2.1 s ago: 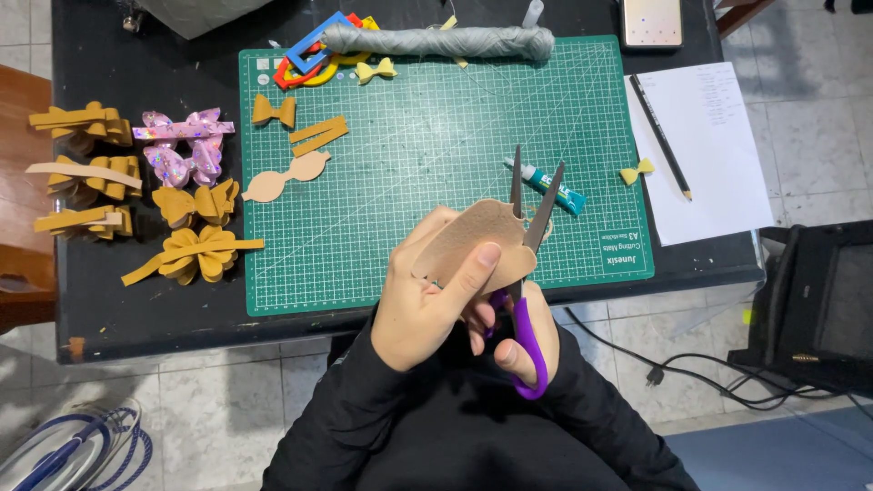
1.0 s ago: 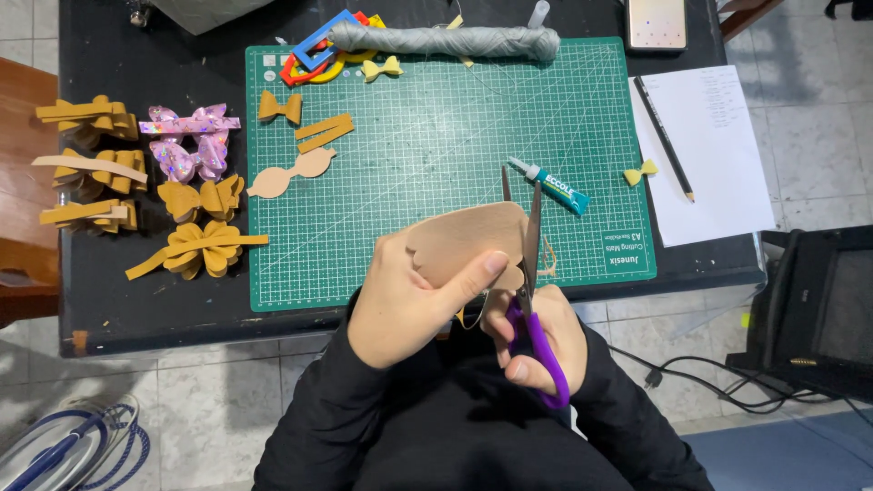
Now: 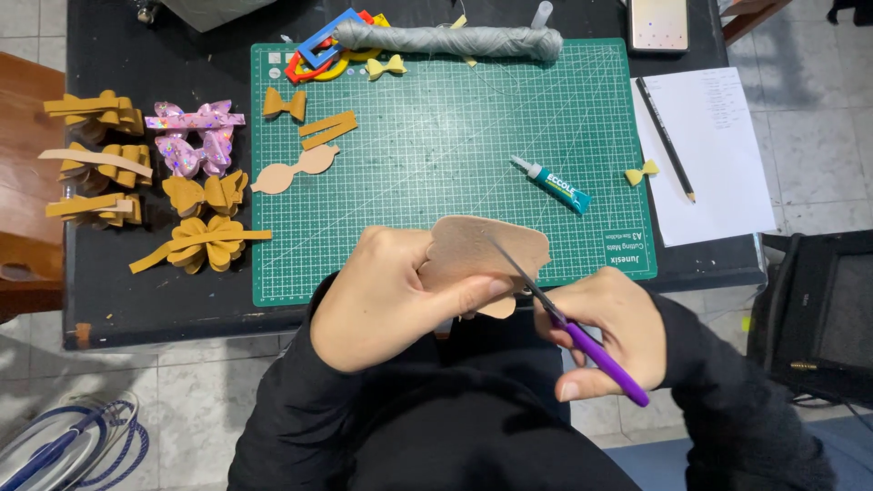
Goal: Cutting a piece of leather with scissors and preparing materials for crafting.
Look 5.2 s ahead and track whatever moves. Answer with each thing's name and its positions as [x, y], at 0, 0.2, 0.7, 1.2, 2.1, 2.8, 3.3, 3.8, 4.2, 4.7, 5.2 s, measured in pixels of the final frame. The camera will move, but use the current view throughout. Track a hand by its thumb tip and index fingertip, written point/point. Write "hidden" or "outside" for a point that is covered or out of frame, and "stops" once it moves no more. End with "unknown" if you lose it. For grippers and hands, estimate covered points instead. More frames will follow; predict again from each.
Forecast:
tan and mustard scalloped leather piece: [488, 254] [486, 253] [489, 261] [493, 246] [508, 264] [521, 271] [506, 266] [494, 263] [488, 264] [484, 260] [479, 263]
purple-handled scissors: [551, 308] [547, 303] [544, 301] [526, 299] [536, 306] [540, 315] [533, 302] [535, 301] [540, 295] stops
left hand: [504, 287]/[450, 300] [499, 288]/[457, 305] [506, 276]/[431, 306] [497, 257]/[485, 277] [503, 261]/[500, 283] [520, 266]/[506, 290] [505, 260]/[510, 282] [510, 267]/[501, 281] [508, 266]/[494, 283] [507, 256]/[495, 270] [505, 259]/[496, 271]
right hand: [558, 394]/[571, 349] [564, 391]/[577, 343] [560, 389]/[547, 341] [520, 380]/[480, 327] [530, 373]/[484, 346] [504, 357]/[469, 320] [503, 363]/[483, 328] [507, 364]/[484, 333] [516, 378]/[512, 345] [515, 372]/[509, 326] [533, 381]/[540, 340]

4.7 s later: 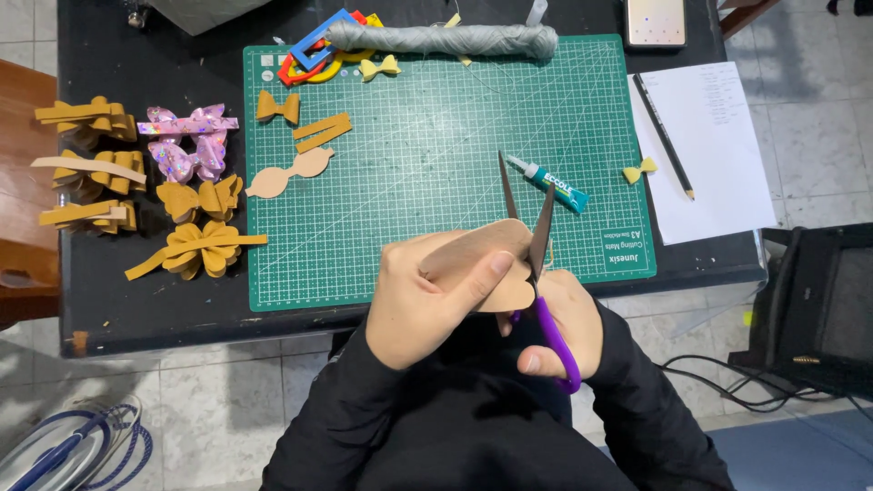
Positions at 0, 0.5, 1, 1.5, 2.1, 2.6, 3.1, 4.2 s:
tan and mustard scalloped leather piece: [482, 259] [476, 262] [478, 268] [476, 270] [484, 274] [507, 284] [520, 288] [498, 291]
left hand: [504, 255]/[493, 270] [502, 258]/[493, 271] [501, 273]/[510, 272] [501, 279]/[517, 263] [497, 260]/[511, 255] [493, 243]/[497, 253] [497, 248]/[500, 258] [496, 246]/[497, 266]
right hand: [514, 372]/[508, 325] [532, 380]/[539, 339] [556, 376]/[538, 321] [558, 368]/[577, 317] [547, 366]/[542, 322] [522, 377]/[488, 340] [504, 371]/[488, 356] [519, 377]/[511, 357]

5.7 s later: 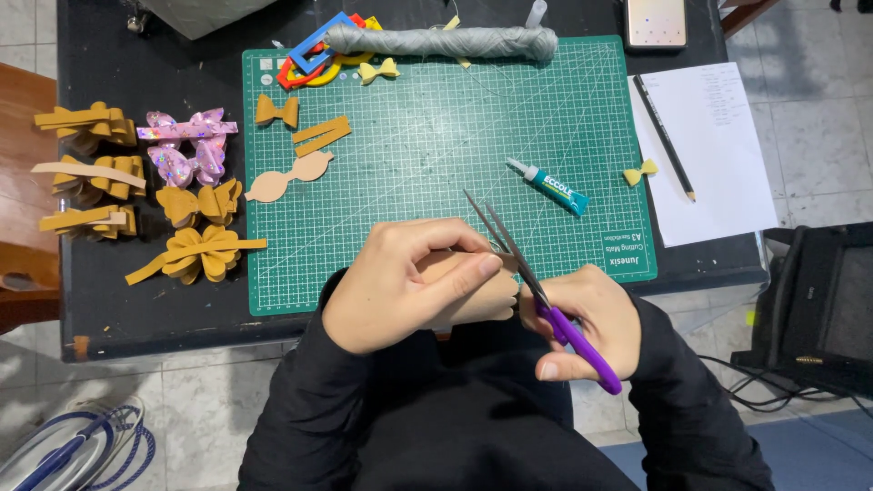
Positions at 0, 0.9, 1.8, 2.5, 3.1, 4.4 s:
tan and mustard scalloped leather piece: [475, 292] [400, 300] [395, 333] [477, 235] [474, 251] [467, 252]
purple-handled scissors: [539, 297] [704, 225] [695, 227] stops
thin leather offcut strips: [501, 215] [501, 215] [463, 234] [619, 372] hidden hidden
teal glue tube: [551, 187] [551, 187] [551, 187] [551, 187] [578, 165] [570, 172]
gray twisted thread skein: [442, 42] [442, 42] [442, 42] [442, 42] [442, 42] outside
left hand: [492, 255]/[497, 266] [393, 287]/[402, 285] [387, 339]/[388, 312] [475, 247]/[480, 243] [458, 291]/[453, 253] [351, 3]/outside
right hand: [531, 376]/[550, 341] [681, 272]/[718, 222] [469, 240]/[469, 199] [648, 379]/[639, 346] [582, 181]/[582, 156] [546, 10]/outside

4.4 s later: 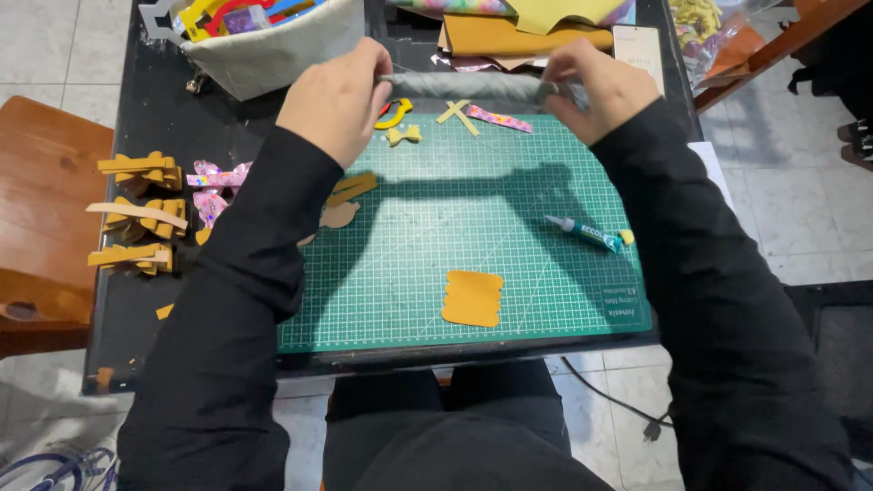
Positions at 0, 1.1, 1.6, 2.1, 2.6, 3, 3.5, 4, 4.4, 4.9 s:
gray twisted thread skein: [467, 86] [464, 181] [465, 180] [501, 189] [489, 185] [502, 169] [512, 183] [472, 205] [481, 204] [498, 166]
left hand: [384, 83]/[378, 77] [405, 187]/[407, 171] [402, 170]/[400, 162] [426, 166]/[421, 158] [422, 160]/[419, 151] [449, 179]/[437, 131] [438, 150]/[434, 162] [393, 209]/[387, 214] [386, 316]/[378, 321] [335, 188]/[326, 199]
right hand: [548, 96]/[556, 73] [481, 158]/[482, 164] [447, 225]/[458, 223] [406, 297]/[386, 285] [511, 190]/[514, 165] [467, 165]/[464, 131] [468, 200]/[464, 171] [504, 161]/[510, 153] [436, 220]/[431, 195] [477, 176]/[479, 157]

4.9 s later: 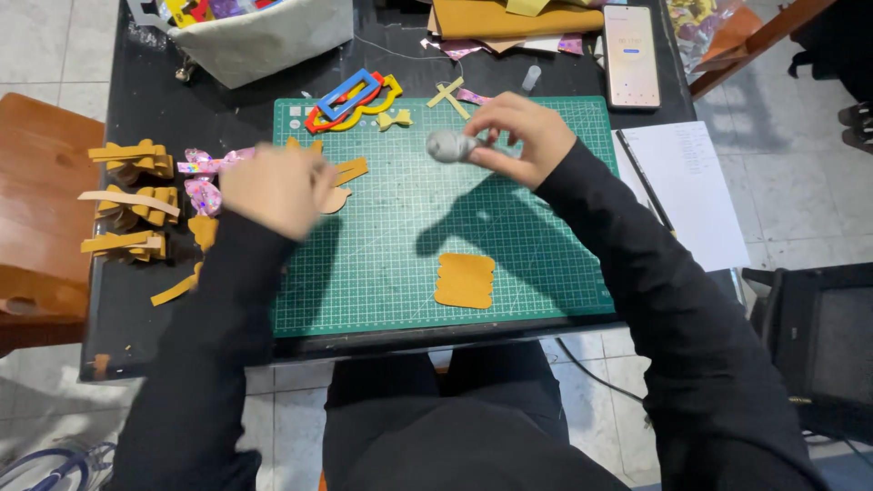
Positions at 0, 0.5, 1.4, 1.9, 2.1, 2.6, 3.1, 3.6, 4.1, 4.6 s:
gray twisted thread skein: [484, 145] [483, 189] [483, 189] [483, 189] [483, 189] [484, 179] [480, 176] [481, 173] [474, 167] [484, 168]
left hand: [328, 171]/[321, 184] outside/[434, 30] [510, 174]/[492, 188] [525, 205]/[517, 219] [504, 196]/[501, 201] [502, 181]/[499, 186] [510, 171]/[505, 181] [511, 172]/[512, 179] [536, 191]/[529, 204] [545, 148]/[538, 161]
right hand: [466, 157]/[467, 138] [474, 158]/[497, 139] [570, 363]/[558, 349] [467, 401]/[442, 392] [553, 243]/[538, 228] [546, 160]/[542, 147] [548, 155]/[548, 155] [542, 179]/[534, 157] [556, 157]/[553, 145] [526, 176]/[527, 157]

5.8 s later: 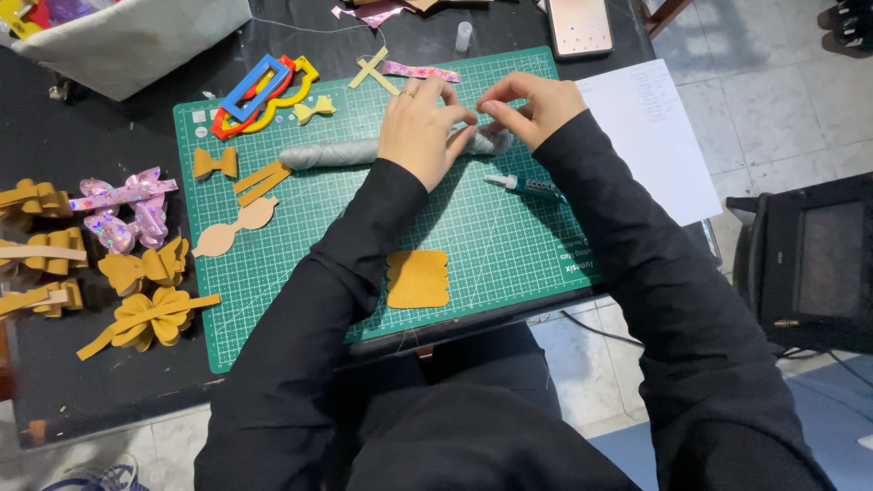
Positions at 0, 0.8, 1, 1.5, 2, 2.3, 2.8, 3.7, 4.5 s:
gray twisted thread skein: [396, 149] [397, 149] [396, 149] [398, 151] [396, 149] [397, 149] [400, 150] [376, 167] [376, 167]
left hand: [475, 128]/[468, 125] [466, 125]/[460, 130] [467, 122]/[459, 129] [466, 123]/[460, 130] [466, 122]/[462, 129] [467, 122]/[462, 129] [462, 118]/[464, 116] [464, 153]/[471, 121] [549, 200]/[544, 193]
right hand: [484, 106]/[483, 107] [489, 94]/[483, 81] [498, 104]/[500, 95] [471, 133]/[485, 136] [486, 125]/[493, 126] [478, 127]/[495, 130] [500, 124]/[498, 124] unknown

